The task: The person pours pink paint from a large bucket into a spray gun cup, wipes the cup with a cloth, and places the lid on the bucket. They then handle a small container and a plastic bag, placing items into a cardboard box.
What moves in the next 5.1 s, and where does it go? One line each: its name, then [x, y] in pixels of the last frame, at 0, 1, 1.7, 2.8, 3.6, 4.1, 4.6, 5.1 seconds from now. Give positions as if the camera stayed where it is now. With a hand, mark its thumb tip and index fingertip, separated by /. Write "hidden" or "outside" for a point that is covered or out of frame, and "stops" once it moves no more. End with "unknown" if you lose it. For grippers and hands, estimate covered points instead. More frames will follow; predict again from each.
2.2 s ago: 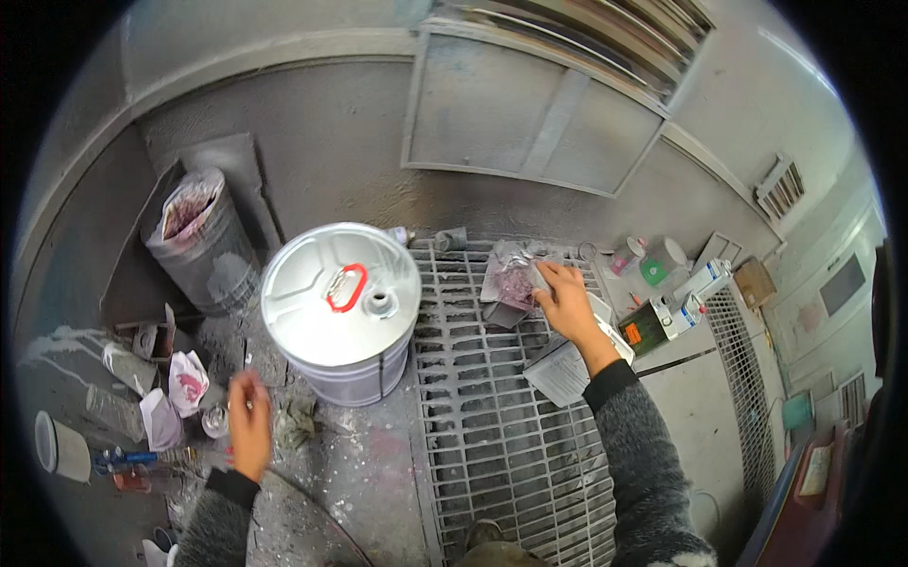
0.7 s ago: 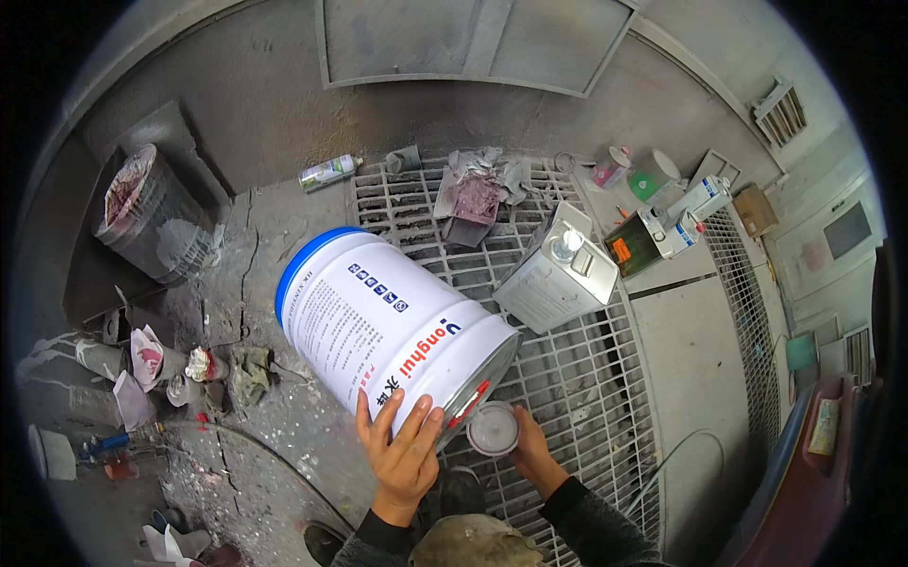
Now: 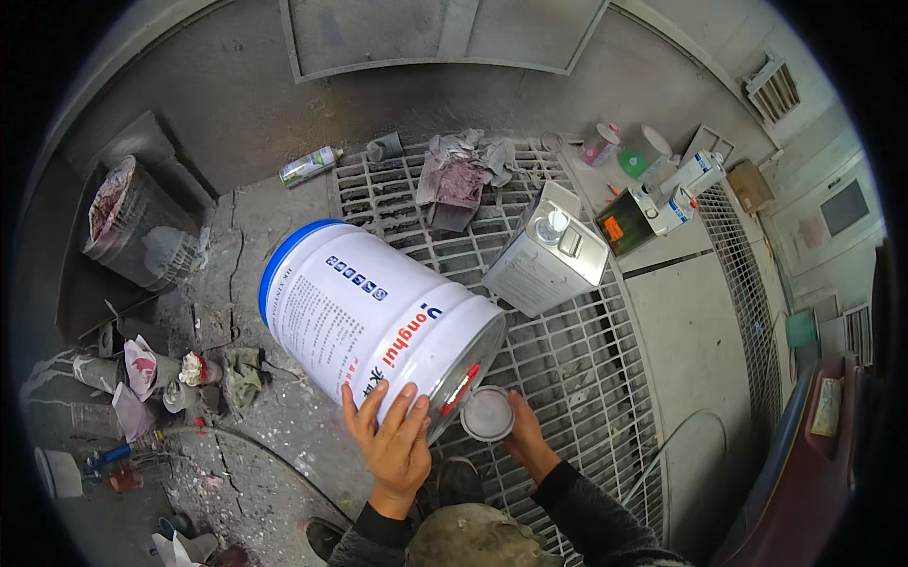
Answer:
large white bucket with red handle: [380, 326] [256, 250] [273, 264] stops
clear plastic mixing cup: [487, 414] [345, 343] [135, 330] [90, 349] [114, 286] [112, 304] [95, 341] [94, 300]
left hand: [423, 416]/[425, 398] [172, 244]/[174, 233] [320, 553]/[312, 532] [406, 432]/[401, 433] [362, 436]/[359, 429] [348, 404]/[346, 404] [335, 400]/[330, 392] [339, 415]/[334, 409]
right hand: [513, 392]/[489, 394] [377, 298]/[354, 315] [156, 269]/[153, 295] [97, 304]/[96, 328] [118, 249]/[119, 263] [112, 301]/[118, 295] [109, 331]/[96, 323] [97, 297]/[97, 284]

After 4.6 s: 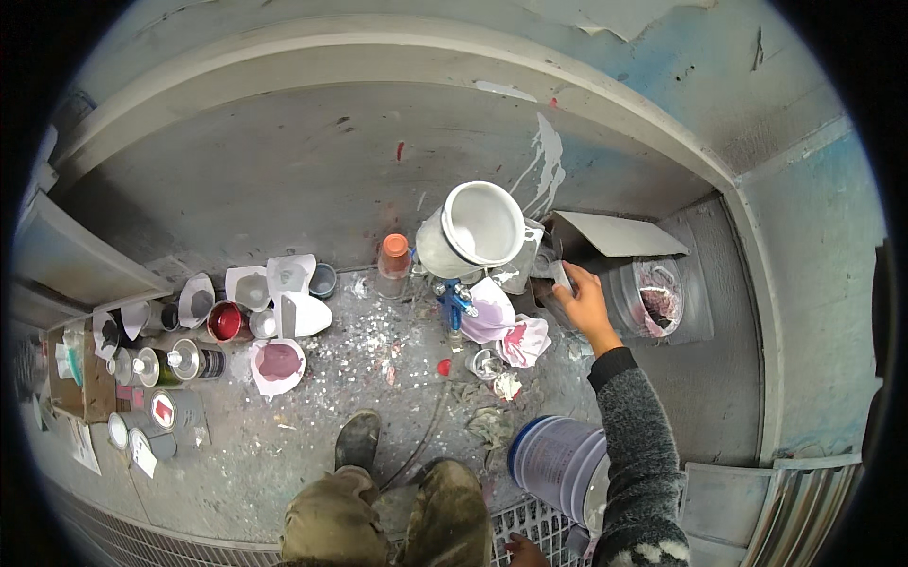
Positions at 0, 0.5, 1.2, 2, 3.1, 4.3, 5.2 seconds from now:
clear plastic mixing cup: [559, 278] [595, 284] [614, 482] stops
left hand: outside/[524, 559] outside/[517, 565] outside outside outside outside outside
right hand: [558, 288]/[566, 262] [592, 279]/[597, 266] [591, 494]/[613, 471] outside outside outside outside

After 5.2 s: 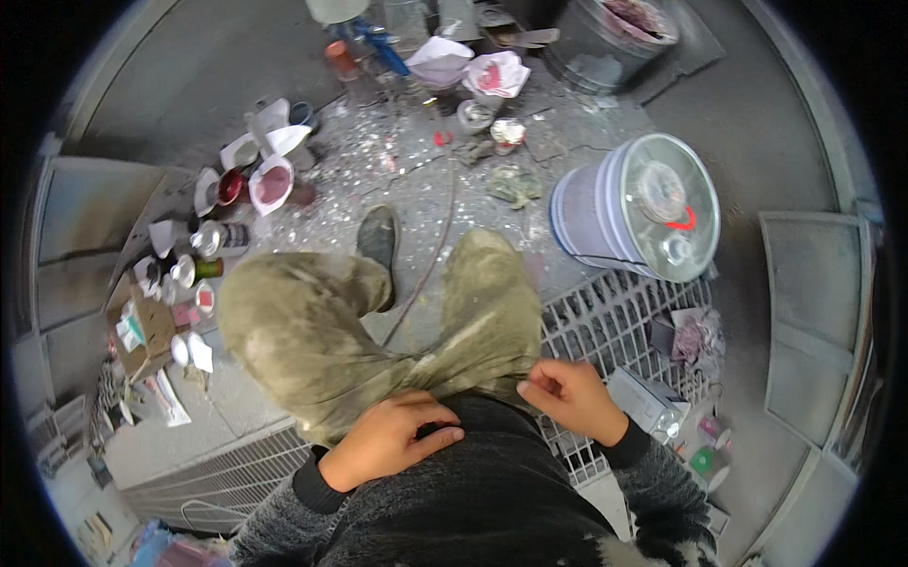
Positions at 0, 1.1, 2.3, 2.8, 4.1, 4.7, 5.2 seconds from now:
left hand: [458, 436]/[453, 425] [500, 467]/[486, 433] [416, 460]/[415, 427] [434, 467]/[421, 434] [435, 459]/[422, 430] [451, 480]/[440, 440] [451, 465]/[440, 439]
right hand: [521, 395]/[534, 390] [506, 457]/[504, 434] [477, 444]/[480, 426] [465, 466]/[469, 431] [437, 458]/[448, 425] [464, 470]/[469, 438] [484, 460]/[493, 436]

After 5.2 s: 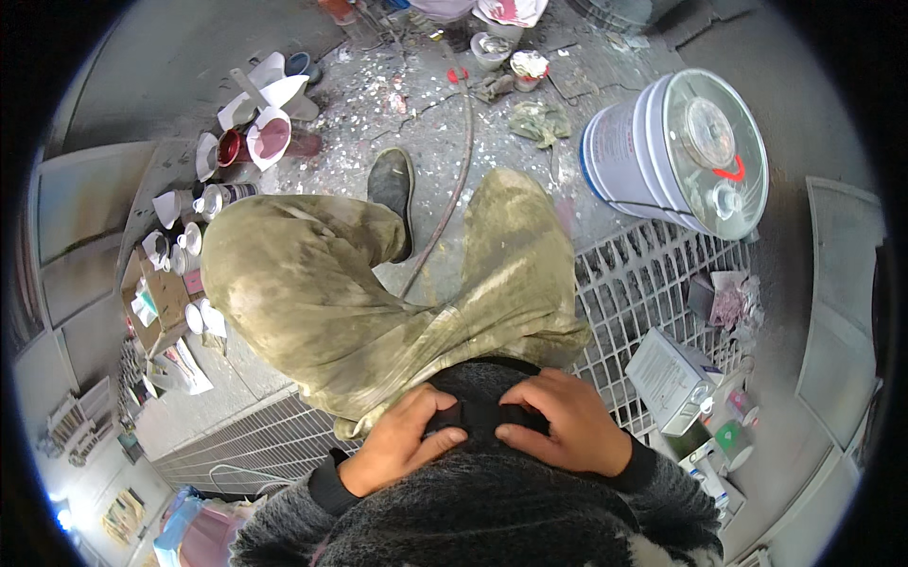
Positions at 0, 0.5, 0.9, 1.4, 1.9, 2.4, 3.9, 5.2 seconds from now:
left hand: [463, 440]/[453, 409] [436, 385]/[451, 402] [425, 393]/[448, 392] [423, 482]/[415, 437] [427, 474]/[404, 433] [425, 478]/[414, 434] [455, 461]/[466, 428] [447, 449]/[447, 407]
right hand: [501, 436]/[513, 408] [478, 396]/[490, 398] [483, 398]/[492, 394] [503, 416]/[512, 394] [490, 440]/[499, 410] [489, 446]/[499, 412] [470, 441]/[482, 424] [547, 442]/[565, 424]

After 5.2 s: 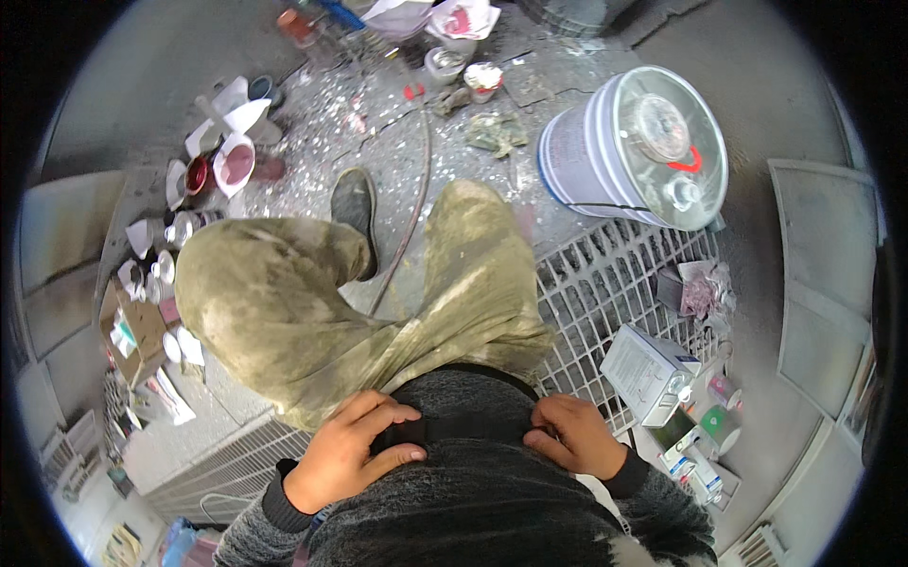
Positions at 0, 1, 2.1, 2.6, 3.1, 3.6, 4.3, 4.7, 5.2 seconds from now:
left hand: [420, 458]/[417, 417] [448, 444]/[461, 414] [455, 439]/[439, 410] [483, 434]/[464, 403] [464, 440]/[455, 409] [440, 423]/[421, 412] [433, 410]/[434, 420] [435, 407]/[438, 420] [415, 433]/[401, 406]
right hand: [521, 445]/[537, 425] [528, 455]/[537, 423] [501, 433]/[496, 410] [498, 433]/[494, 401] [474, 445]/[478, 409] [446, 436]/[468, 401] [442, 437]/[458, 407] [455, 438]/[460, 407] [468, 404]/[496, 382]

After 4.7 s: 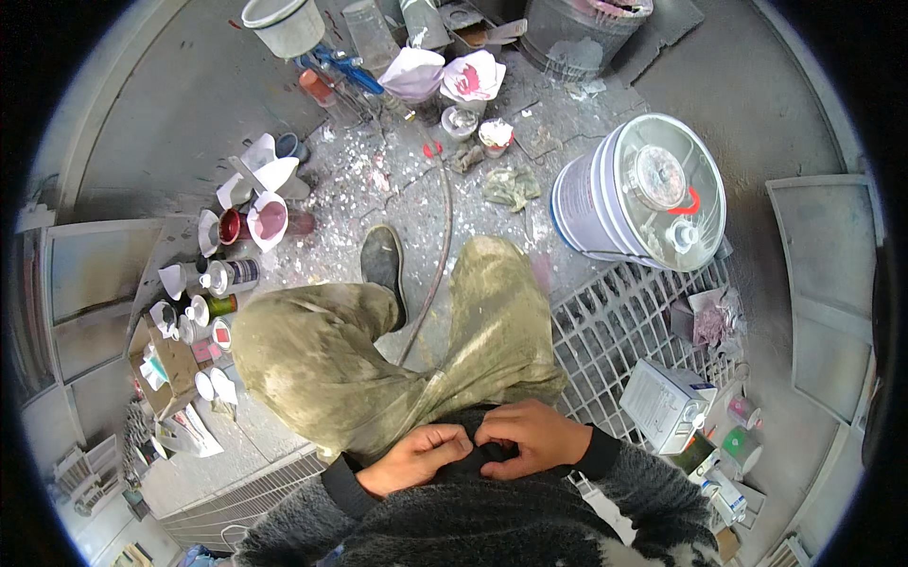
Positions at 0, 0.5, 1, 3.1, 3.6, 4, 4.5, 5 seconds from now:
left hand: [464, 447]/[467, 458] [446, 470]/[433, 447] [465, 448]/[455, 434] [400, 475]/[363, 458] [308, 439]/[311, 437] [317, 457]/[319, 466] [310, 430]/[312, 418] [328, 438]/[341, 424]
right hand: [482, 474]/[486, 447] [494, 443]/[518, 424] [517, 431]/[533, 415] [407, 502]/[396, 503] [518, 320]/[521, 301] [505, 420]/[504, 398] [364, 430]/[369, 420] [365, 445]/[378, 432]

